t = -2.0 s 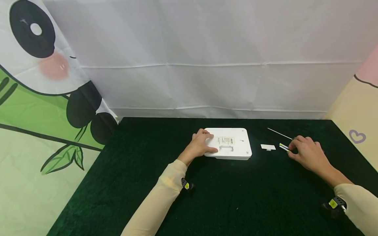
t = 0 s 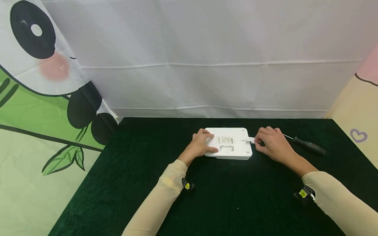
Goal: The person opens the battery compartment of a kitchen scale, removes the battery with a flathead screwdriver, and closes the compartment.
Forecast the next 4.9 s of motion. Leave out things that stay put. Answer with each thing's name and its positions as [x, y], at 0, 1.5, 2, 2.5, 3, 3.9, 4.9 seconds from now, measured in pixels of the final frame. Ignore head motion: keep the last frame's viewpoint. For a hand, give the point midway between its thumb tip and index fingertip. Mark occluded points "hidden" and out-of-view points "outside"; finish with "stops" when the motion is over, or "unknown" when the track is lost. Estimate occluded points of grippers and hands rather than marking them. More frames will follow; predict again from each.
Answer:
white battery cover: [252, 140] [225, 148] [225, 150] [225, 150] [227, 149] stops
left hand: [210, 142] [211, 142] [211, 142] [211, 142] [211, 142] [203, 140] [199, 141]
right hand: [250, 143] [223, 151] [221, 142] [223, 140] [232, 142] [242, 146] [245, 144]

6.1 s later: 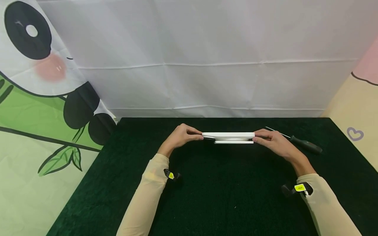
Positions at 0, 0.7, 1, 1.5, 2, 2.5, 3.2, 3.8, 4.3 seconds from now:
left hand: [197, 136] [198, 129] [199, 128] [199, 128] [200, 134] [201, 140] [201, 145] [201, 139] [202, 135]
right hand: [247, 136] [244, 133] [245, 131] [245, 132] [241, 135] [240, 141] [239, 146] stops

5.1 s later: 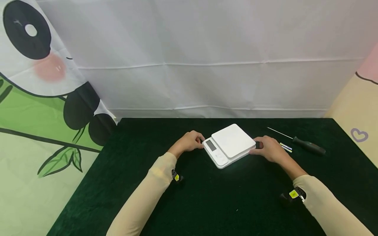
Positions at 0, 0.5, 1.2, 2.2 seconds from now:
left hand: [199, 143] [198, 144] [201, 144] [205, 148]

